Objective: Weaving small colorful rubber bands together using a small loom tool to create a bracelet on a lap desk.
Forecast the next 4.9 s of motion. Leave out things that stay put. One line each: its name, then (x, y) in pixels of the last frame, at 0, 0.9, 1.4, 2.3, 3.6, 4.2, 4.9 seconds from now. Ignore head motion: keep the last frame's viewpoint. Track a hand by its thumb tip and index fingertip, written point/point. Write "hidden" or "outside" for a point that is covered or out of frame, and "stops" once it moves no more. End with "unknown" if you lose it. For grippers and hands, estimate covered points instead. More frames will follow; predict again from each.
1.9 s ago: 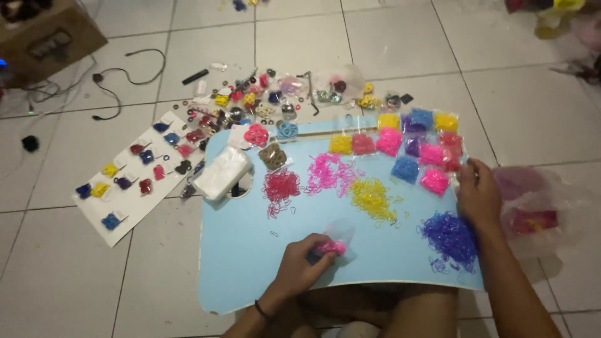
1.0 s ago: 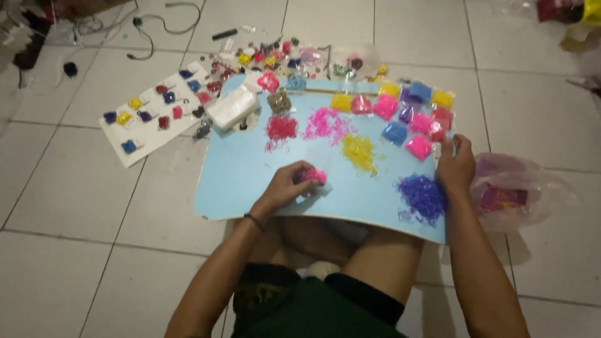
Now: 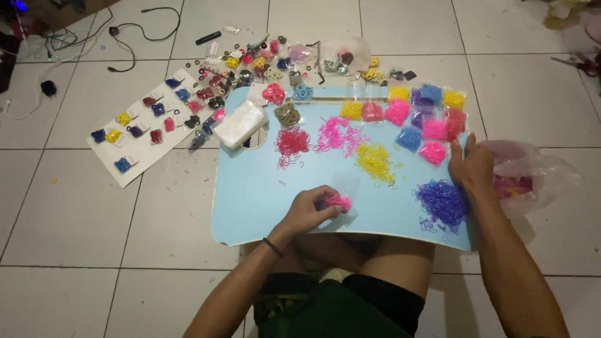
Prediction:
small clear bag of pink rubber bands: (341, 202) (335, 189) (334, 181) (344, 162) (343, 163) (338, 162) (337, 166)
left hand: (340, 210)/(339, 201) (337, 198)/(336, 187) (333, 189)/(334, 178) (343, 169)/(345, 159) (347, 171)/(348, 163) stops
right hand: (453, 144)/(472, 139) (351, 135)/(346, 125) (343, 131)/(344, 131) (352, 139)/(351, 140) (344, 155)/(348, 156) (342, 163)/(348, 164) (344, 171)/(351, 171)

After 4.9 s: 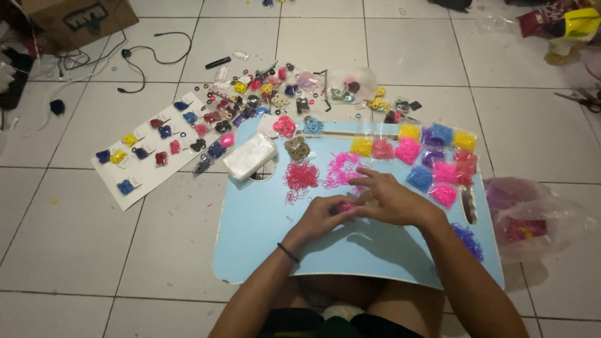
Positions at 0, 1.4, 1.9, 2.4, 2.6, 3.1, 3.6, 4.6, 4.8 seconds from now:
left hand: (355, 217)/(357, 206) (354, 210)/(357, 202) (354, 213)/(357, 204) (352, 213)/(354, 205) (350, 212)/(353, 205) (350, 208)/(351, 201) stops
right hand: (353, 213)/(360, 213) (357, 193)/(365, 202) (374, 164)/(370, 166) (342, 158)/(342, 155) (351, 158)/(352, 155) (369, 165)/(367, 158) (372, 182)/(365, 176) (369, 186)/(362, 180) (366, 184)/(363, 184)

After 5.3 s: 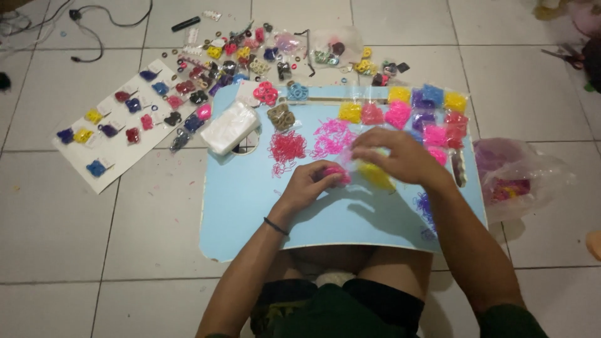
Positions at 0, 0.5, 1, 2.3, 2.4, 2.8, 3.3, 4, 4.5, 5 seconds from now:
right hand: (358, 154)/(354, 155) (340, 175)/(338, 170) (351, 143)/(349, 137) (352, 154)/(350, 159) (348, 168)/(347, 168) (345, 163)/(343, 165) (344, 163)/(338, 166) (337, 176)/(340, 178) (344, 166)/(343, 170) (344, 166)/(340, 162)

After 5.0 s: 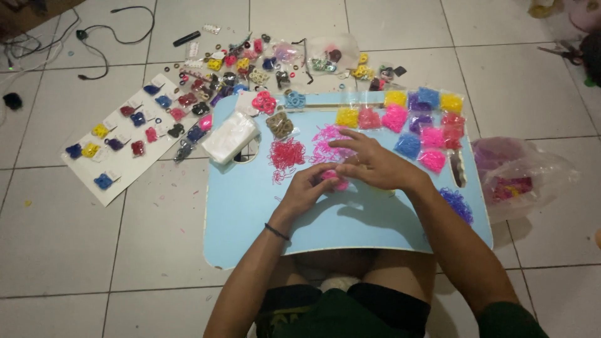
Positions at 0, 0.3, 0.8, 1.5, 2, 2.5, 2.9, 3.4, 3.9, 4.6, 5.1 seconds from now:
left hand: (339, 182)/(341, 167) (338, 182)/(340, 172) (338, 180)/(340, 174) (335, 177)/(338, 171) (335, 178)/(338, 171) (335, 177)/(337, 171) (336, 177)/(338, 171) (334, 176)/(337, 167) (329, 172)/(333, 161) (335, 177)/(336, 162) (335, 180)/(337, 165)
right hand: (340, 169)/(336, 165) (366, 125)/(360, 142) (338, 147)/(341, 141) (362, 145)/(360, 144) (353, 160)/(353, 159) (354, 155)/(349, 161) (346, 162)/(352, 175) (341, 164)/(349, 175) (340, 166)/(334, 167) (343, 163)/(350, 177) (342, 155)/(339, 167)

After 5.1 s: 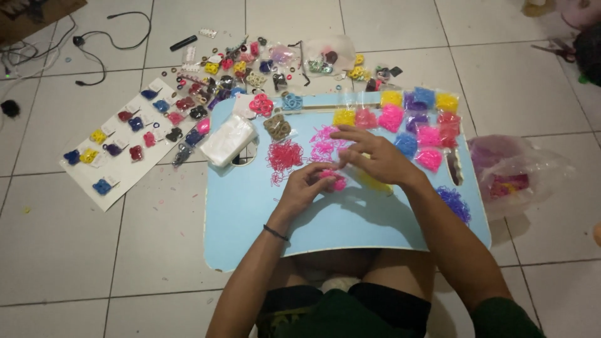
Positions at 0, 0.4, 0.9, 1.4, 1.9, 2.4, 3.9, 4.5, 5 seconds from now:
small clear bag of pink rubber bands: (334, 180) (337, 179) (337, 179) (337, 178) (337, 177) (329, 170) (334, 175) stops
left hand: (335, 180)/(336, 165) (337, 179)/(338, 167) (337, 180)/(336, 171) (334, 178)/(334, 170) (334, 177)/(333, 168) (323, 166)/(323, 158) (332, 174)/(331, 165) (335, 181)/(335, 165) (336, 180)/(334, 165)
right hand: (341, 155)/(338, 167) (340, 169)/(334, 170) (347, 150)/(348, 143) (365, 136)/(366, 134) (358, 147)/(358, 149) (344, 204)/(344, 194) (353, 152)/(352, 153) (338, 163)/(344, 175) (338, 171)/(333, 167)

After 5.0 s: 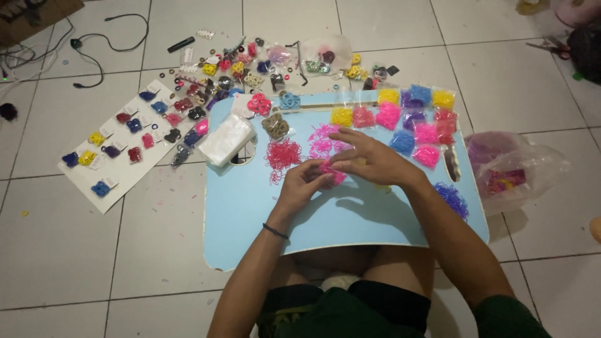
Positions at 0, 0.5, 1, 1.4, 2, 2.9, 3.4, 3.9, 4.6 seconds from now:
right hand: (335, 169)/(330, 165) (342, 160)/(341, 161) (358, 141)/(357, 135) (345, 149)/(345, 147) (348, 152)/(349, 151) (338, 166)/(342, 164) (336, 171)/(330, 167) (339, 167)/(343, 169) (340, 160)/(337, 162)

